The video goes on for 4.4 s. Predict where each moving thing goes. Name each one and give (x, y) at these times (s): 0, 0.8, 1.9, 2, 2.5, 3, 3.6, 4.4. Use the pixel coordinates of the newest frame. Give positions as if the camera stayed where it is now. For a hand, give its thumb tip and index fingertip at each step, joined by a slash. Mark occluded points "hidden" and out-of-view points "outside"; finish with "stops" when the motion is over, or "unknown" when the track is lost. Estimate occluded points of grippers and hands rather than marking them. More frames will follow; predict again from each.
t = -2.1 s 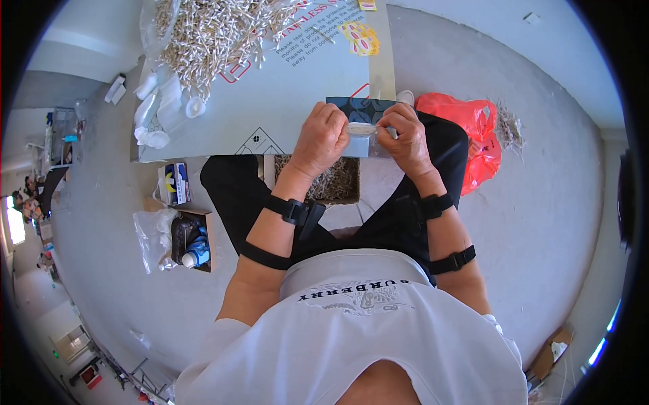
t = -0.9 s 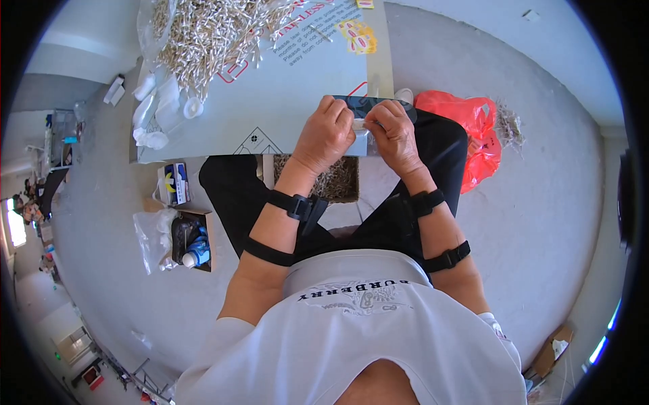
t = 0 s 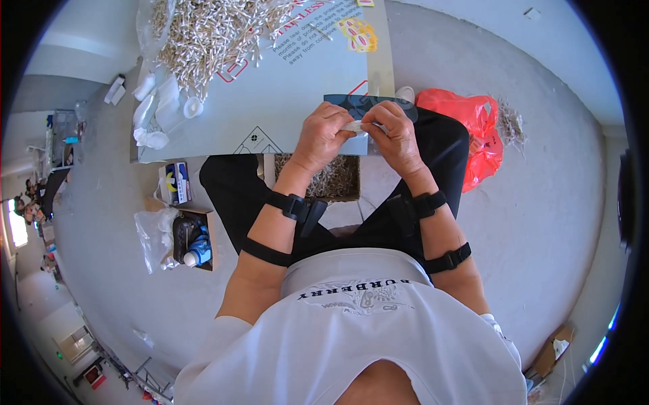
clear packet of cotton swabs: (356, 128) (357, 128) (351, 128) (352, 131) (366, 148) (367, 150) (364, 140) (365, 144)
left hand: (353, 135)/(351, 119) (350, 123)/(350, 118) (371, 139)/(363, 117) (375, 144)/(366, 121) (383, 166)/(380, 130) (384, 169)/(380, 137) (369, 153)/(375, 134) (380, 155)/(381, 131)
right hand: (366, 126)/(369, 123) (361, 123)/(364, 120) (367, 144)/(370, 132) (366, 149)/(368, 134) (364, 156)/(364, 131) (361, 159)/(360, 131) (361, 154)/(363, 129) (360, 155)/(363, 136)

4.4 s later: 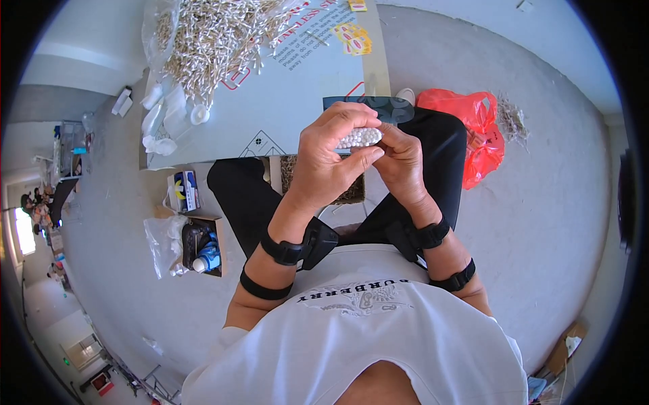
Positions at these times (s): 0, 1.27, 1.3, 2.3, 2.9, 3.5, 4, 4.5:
clear packet of cotton swabs: (360, 139) (363, 137) (363, 136) (376, 158) (375, 162) (378, 159) (373, 163) (362, 134)
left hand: (374, 147)/(373, 123) (371, 157)/(364, 129) (372, 157)/(365, 128) (372, 174)/(374, 147) (344, 178)/(340, 131) (360, 166)/(368, 142) (369, 168)/(375, 141) (358, 129)/(361, 128)
right hand: (357, 151)/(359, 132) (361, 150)/(361, 132) (361, 151)/(361, 132) (375, 161)/(374, 140) (385, 173)/(381, 146) (384, 169)/(379, 137) (384, 168)/(379, 139) (364, 130)/(360, 132)

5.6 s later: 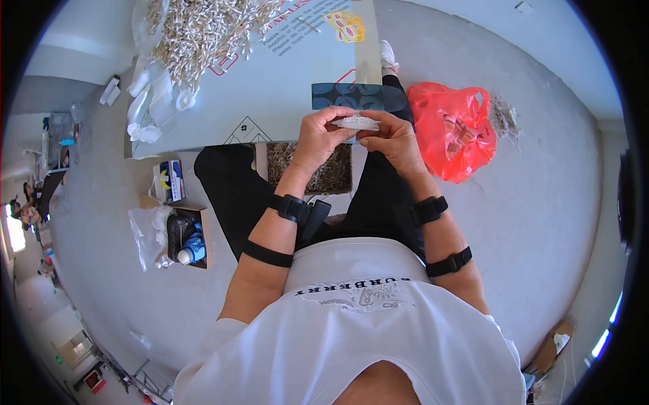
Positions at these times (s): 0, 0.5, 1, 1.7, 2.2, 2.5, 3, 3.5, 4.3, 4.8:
clear packet of cotton swabs: (356, 124) (358, 117) (359, 120) (364, 119) (368, 118) (358, 117) (407, 118) hidden hidden hidden
left hand: (355, 132)/(356, 112) (354, 118)/(356, 110) (352, 117)/(356, 112) (354, 114)/(354, 110) (361, 112)/(362, 107) (342, 114)/(343, 113) (313, 121)/(313, 118) (319, 122)/(314, 122) (206, 106)/(208, 107) (195, 93)/(198, 93)
right hand: (362, 134)/(360, 113) (368, 118)/(364, 114) (366, 121)/(369, 122) (372, 115)/(372, 110) (374, 117)/(375, 114) (374, 115)/(376, 113) (428, 118)/(425, 119) (473, 159)/(473, 155) (385, 128)/(380, 128) (374, 126)/(370, 125)

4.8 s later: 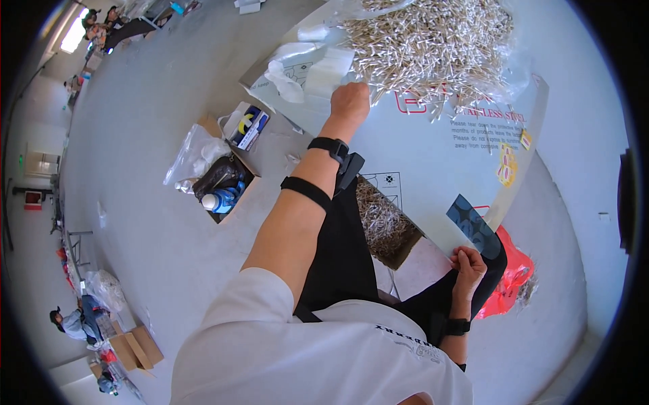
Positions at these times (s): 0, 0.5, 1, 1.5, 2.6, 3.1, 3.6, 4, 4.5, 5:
small empty clear plastic bag: hidden hidden (322, 84) (358, 102) (440, 255) (443, 262) (479, 247) (502, 253) (496, 245) (491, 247)
left hand: (360, 96)/(360, 98) (322, 114)/(319, 113) (320, 98)/(321, 99) (354, 113)/(353, 114) (432, 253)/(425, 250) (445, 258)/(437, 258) (466, 240)/(466, 240) (499, 239)/(503, 239) (497, 231)/(502, 231) (495, 228)/(494, 229)
right hand: (462, 251)/(460, 247) (463, 252)/(461, 248) (462, 251)/(460, 249) (457, 245)/(460, 235) (450, 251)/(448, 258) (452, 255)/(445, 265) (459, 259)/(456, 265) (496, 258)/(492, 257) (494, 247)/(490, 246) (483, 246)/(479, 247)

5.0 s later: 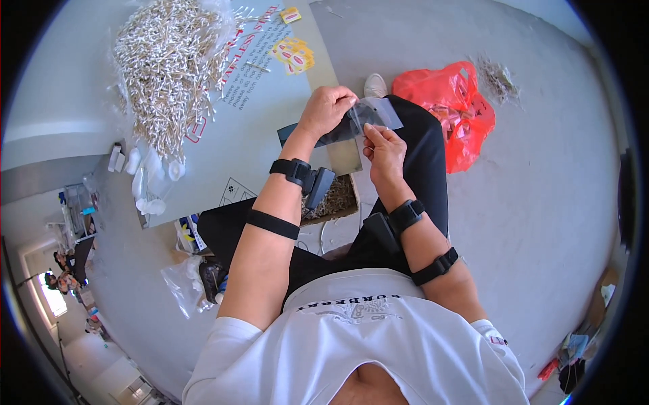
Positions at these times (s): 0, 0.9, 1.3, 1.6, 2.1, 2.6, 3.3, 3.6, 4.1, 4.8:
small empty clear plastic bag: (374, 114) (375, 118) (372, 118) (380, 119) (375, 115) (371, 119) (371, 116) (363, 117) (370, 117) (350, 120)
left hand: (352, 101)/(355, 100) (351, 113)/(356, 111) (357, 117)/(361, 114) (366, 118)/(364, 118) (357, 117)/(352, 122) (358, 125)/(353, 128) (348, 122)/(340, 116) (343, 128)/(336, 118) (348, 130)/(349, 131) (333, 133)/(330, 139)
right hand: (365, 124)/(365, 128) (365, 125)/(366, 129) (364, 125)/(364, 128) (368, 122)/(366, 125) (365, 120)/(361, 124) (363, 123)/(360, 127) (355, 124)/(358, 136) (350, 123)/(358, 138) (358, 123)/(363, 137) (346, 133)/(354, 142)

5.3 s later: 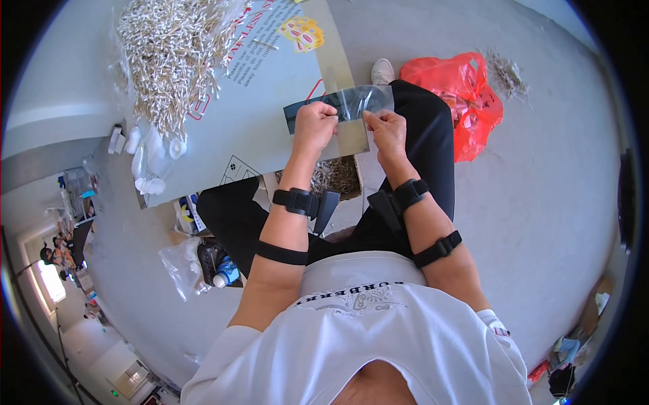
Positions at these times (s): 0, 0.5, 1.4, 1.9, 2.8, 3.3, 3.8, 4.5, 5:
small empty clear plastic bag: (363, 101) (367, 100) (379, 98) (382, 95) (385, 96) (393, 96) (408, 90) (400, 89) (375, 107)
left hand: (337, 116)/(336, 115) (352, 113)/(353, 113) (351, 110)/(355, 109) (362, 108)/(363, 110) (358, 108)/(358, 106) (369, 113)/(368, 95) (385, 110)/(382, 94) (379, 94)/(378, 94) (373, 112)/(370, 117)
right hand: (364, 112)/(367, 122) (366, 111)/(369, 122) (382, 103)/(382, 114) (377, 101)/(376, 112) (377, 100)/(376, 111) (380, 100)/(378, 109) (395, 94)/(389, 102) (389, 95)/(382, 106) (374, 106)/(376, 113)

